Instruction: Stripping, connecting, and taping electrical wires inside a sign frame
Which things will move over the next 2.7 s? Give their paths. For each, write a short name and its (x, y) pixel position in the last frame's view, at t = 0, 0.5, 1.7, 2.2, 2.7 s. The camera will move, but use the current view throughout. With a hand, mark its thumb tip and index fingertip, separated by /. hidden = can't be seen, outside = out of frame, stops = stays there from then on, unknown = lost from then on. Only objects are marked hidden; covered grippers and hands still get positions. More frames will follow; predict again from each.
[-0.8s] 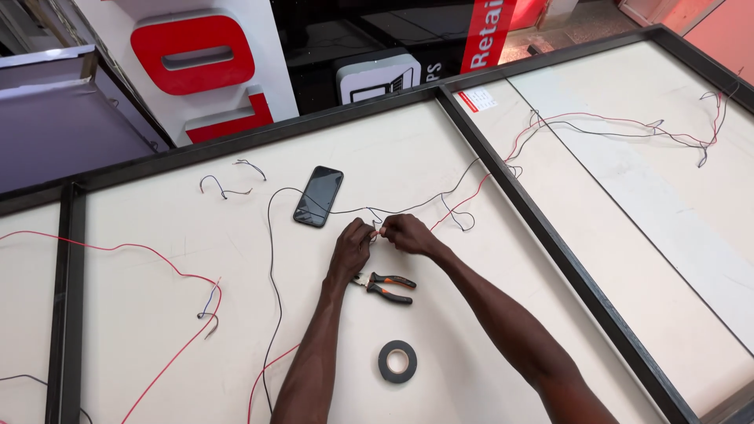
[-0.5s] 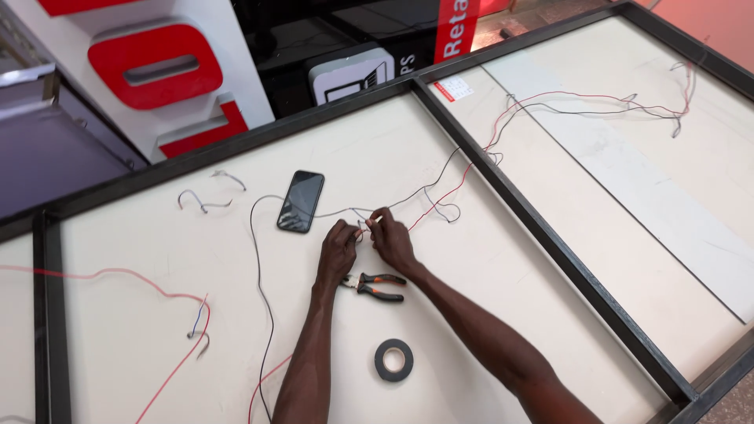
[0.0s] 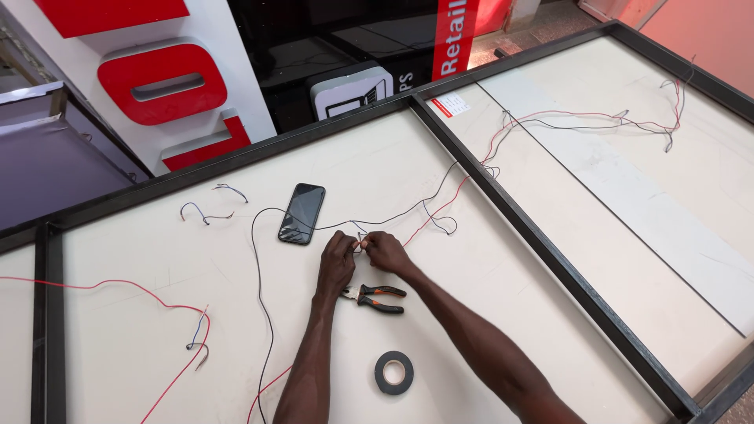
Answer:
long red wire: (359, 245) (362, 243) (357, 249) (343, 255) (341, 244)
left hand: (357, 240)/(357, 246) (359, 240)/(358, 245) (353, 243)/(355, 247) (324, 257)/(316, 266) (288, 311)/(290, 308)
right hand: (361, 241)/(364, 250) (371, 243)/(369, 242) (358, 248)/(359, 253) (352, 252)/(351, 251) (354, 307)/(353, 282)

